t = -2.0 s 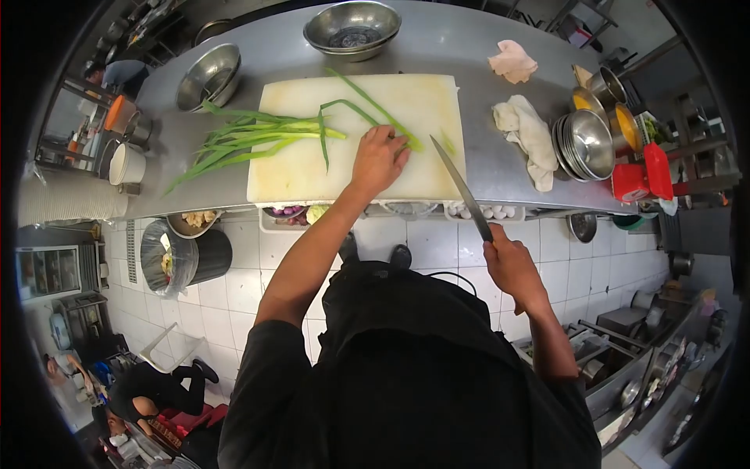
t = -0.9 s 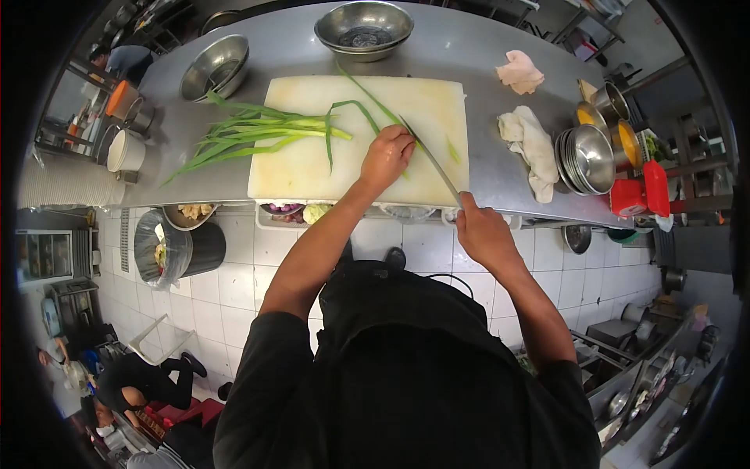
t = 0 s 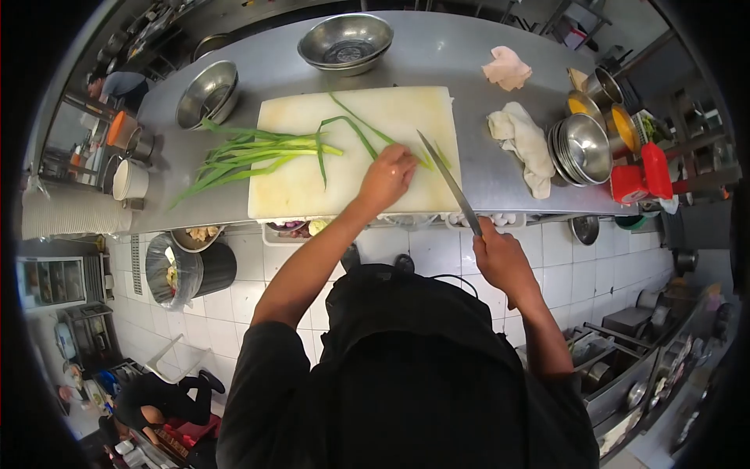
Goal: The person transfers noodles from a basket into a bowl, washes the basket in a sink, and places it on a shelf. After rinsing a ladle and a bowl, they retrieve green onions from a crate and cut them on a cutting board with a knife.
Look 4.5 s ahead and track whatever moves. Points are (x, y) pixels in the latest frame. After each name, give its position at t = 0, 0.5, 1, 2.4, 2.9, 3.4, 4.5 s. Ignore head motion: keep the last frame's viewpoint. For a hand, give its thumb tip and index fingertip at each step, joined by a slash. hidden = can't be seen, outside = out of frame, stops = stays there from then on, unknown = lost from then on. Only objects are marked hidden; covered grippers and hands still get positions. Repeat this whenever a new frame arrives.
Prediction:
long kitchen knife: (458, 193) (441, 188) (457, 208) (441, 195) (455, 200) (433, 186) (450, 199)
left hand: (409, 163)/(412, 156) (407, 158)/(409, 154) (407, 158)/(409, 154) (399, 153)/(402, 149) (400, 162)/(404, 156) (393, 152)/(398, 146) (400, 167)/(406, 159)
right hand: (477, 236)/(480, 222) (461, 221)/(464, 209) (486, 250)/(483, 230) (464, 232)/(463, 213) (477, 247)/(480, 234) (454, 227)/(456, 211) (469, 240)/(474, 231)

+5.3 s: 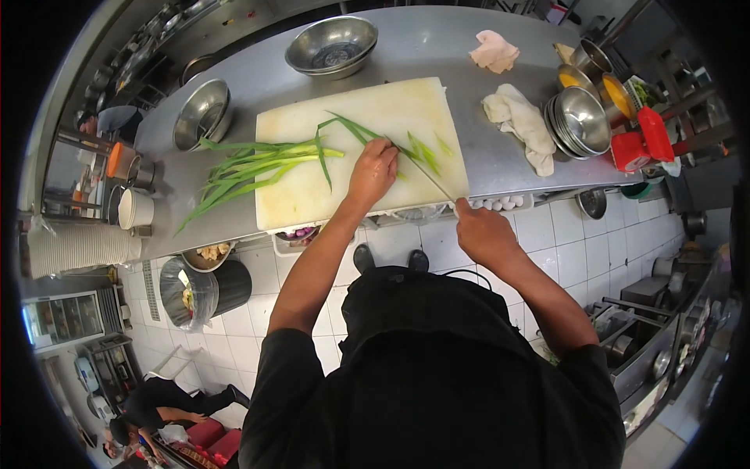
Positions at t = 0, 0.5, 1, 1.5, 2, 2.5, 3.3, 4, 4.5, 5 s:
long kitchen knife: (441, 188) (457, 194) (440, 193) (462, 210) (440, 186) (434, 192) (443, 190) (429, 194) (456, 185) (432, 190)
straight green onion stalk: (368, 132) (369, 137) (372, 138) (369, 138) (376, 143) (372, 140) (377, 143) (375, 141) (383, 145) (375, 141)
left hand: (393, 153)/(396, 147) (395, 160)/(399, 153) (395, 160)/(400, 153) (391, 159)/(395, 152) (395, 168)/(399, 158) (391, 164)/(397, 155) (382, 161)/(387, 150) (381, 158)/(385, 148) (390, 163)/(395, 153) (382, 157)/(386, 145)
right hand: (467, 222)/(466, 209) (483, 232)/(486, 221) (460, 224)/(461, 209) (493, 250)/(495, 239) (463, 221)/(466, 210) (456, 223)/(458, 210) (466, 221)/(467, 211) (452, 226)/(455, 216) (476, 216)/(479, 210) (453, 220)/(456, 210)

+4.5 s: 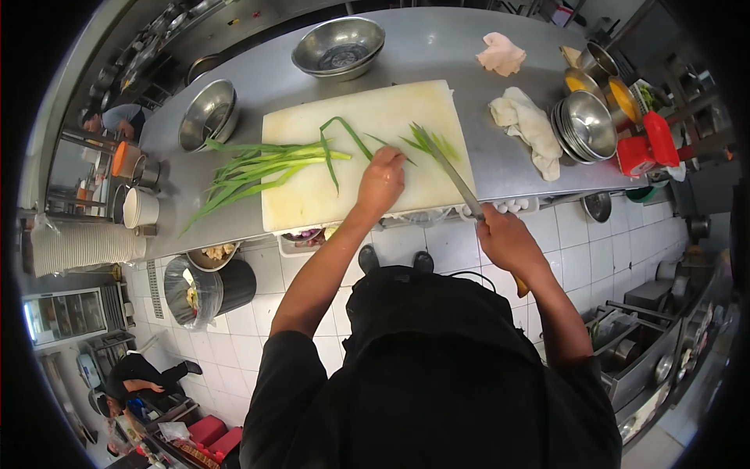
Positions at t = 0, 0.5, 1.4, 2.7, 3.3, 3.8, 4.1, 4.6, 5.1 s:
long kitchen knife: (463, 189) (439, 194) (459, 190) (445, 201) (444, 204) (447, 216) (445, 215) (437, 203) (451, 184)
bent green onion leaf: (340, 118) (340, 118) (340, 118) (340, 118) (340, 122) (347, 127) (345, 127) (342, 125) (356, 130)
left hand: (397, 166)/(402, 156) (388, 160)/(393, 148) (391, 164)/(397, 151) (386, 163)/(395, 148) (379, 174)/(382, 165) (391, 166)/(392, 160) (393, 164)/(394, 159) (392, 166)/(393, 160) (402, 175)/(404, 169)
right hand: (482, 221)/(485, 214) (460, 224)/(462, 215) (478, 222)/(482, 218) (464, 228)/(467, 222) (467, 239)/(471, 234) (469, 247)/(472, 240) (466, 245)/(471, 240) (460, 235)/(463, 228) (467, 213)/(472, 206)

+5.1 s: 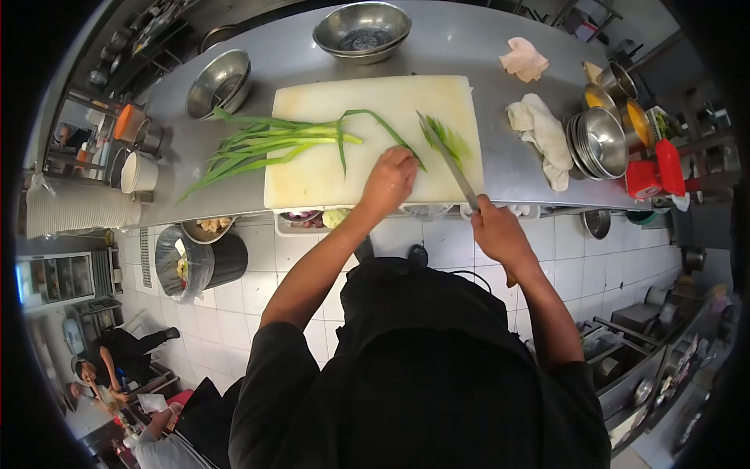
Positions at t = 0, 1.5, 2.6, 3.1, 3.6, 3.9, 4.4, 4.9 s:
long kitchen knife: (462, 181) (455, 165) (450, 207) (469, 174) (463, 187) (467, 186) (471, 193) (460, 203)
bent green onion leaf: (373, 114) (376, 124) (368, 122) (368, 121) (358, 116) (357, 115) (372, 127) (367, 127)
left hand: (413, 165)/(416, 160) (423, 175)/(427, 168) (409, 156)/(411, 152) (409, 159)/(414, 152) (395, 149)/(397, 137) (402, 154)/(405, 141) (412, 165)/(417, 152) (404, 154)/(411, 146)
right hand: (475, 212)/(480, 205) (469, 191)/(473, 187) (464, 238)/(470, 233) (483, 201)/(487, 196) (480, 218)/(484, 218) (485, 220)/(488, 216) (491, 228)/(495, 225) (479, 234)/(483, 230)

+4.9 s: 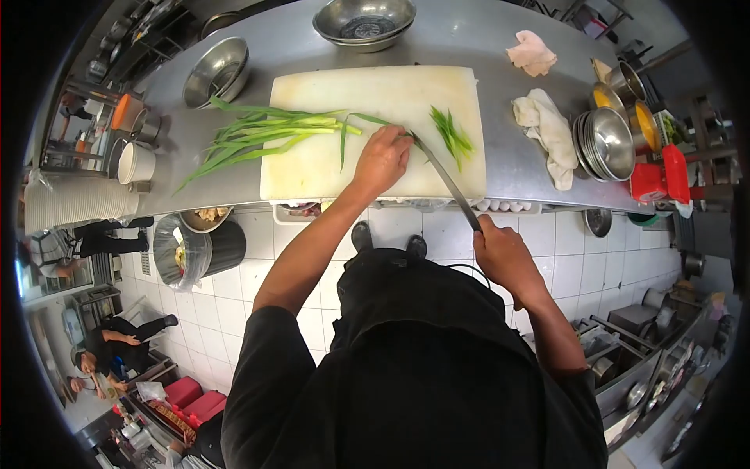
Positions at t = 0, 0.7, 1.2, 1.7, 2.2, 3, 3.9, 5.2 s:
long kitchen knife: (461, 199) (466, 209) (452, 189) (446, 181) (476, 179) (456, 188) (497, 198) (481, 195)
bent green onion leaf: (367, 117) (362, 111) (356, 111) (359, 111) (387, 129) (373, 126) (383, 135) (393, 141)
left hand: (405, 146)/(412, 138) (391, 137)/(395, 128) (392, 138)/(396, 129) (392, 139)/(397, 130) (420, 166)/(426, 158) (411, 151)/(417, 143) (413, 163)/(426, 150) (415, 171)/(426, 161)
right hand: (479, 232)/(483, 228) (491, 243)/(498, 242) (470, 218)/(475, 217) (465, 205)/(470, 205) (493, 213)/(496, 208) (472, 217)/(476, 208) (513, 237)/(517, 232) (499, 233)/(503, 229)

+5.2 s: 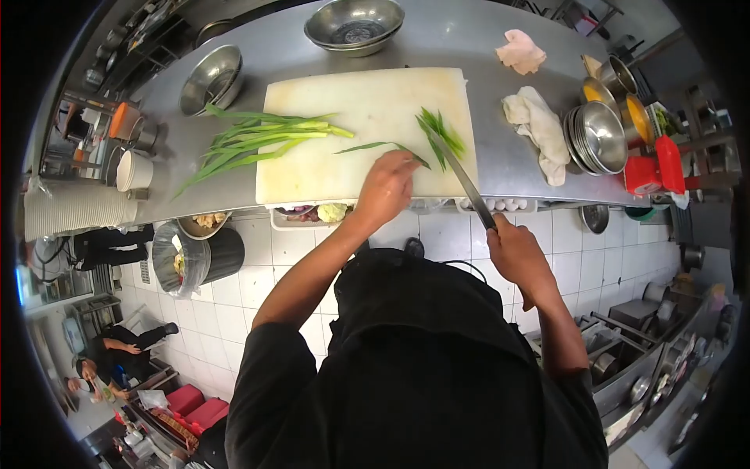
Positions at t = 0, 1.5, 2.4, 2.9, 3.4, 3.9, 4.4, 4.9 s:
long kitchen knife: (472, 192) (453, 203) (468, 189) (459, 198) (449, 198) (445, 198) (458, 190) (465, 201)
bent green onion leaf: (384, 143) (383, 119) (392, 128) (394, 132) (390, 127) (391, 127) (392, 129) (411, 148)
left hand: (406, 171)/(417, 161) (404, 147)/(406, 142) (410, 156)/(414, 150) (404, 150)/(410, 142) (405, 149)/(411, 143) (404, 150)/(410, 144) (400, 153)/(406, 144) (406, 159)/(412, 152)
right hand: (491, 230)/(496, 225) (472, 235)/(478, 233) (482, 222)/(488, 221) (475, 232)/(480, 228) (465, 232)/(471, 229) (459, 232)/(465, 229) (471, 228)/(476, 224) (481, 237)/(486, 236)

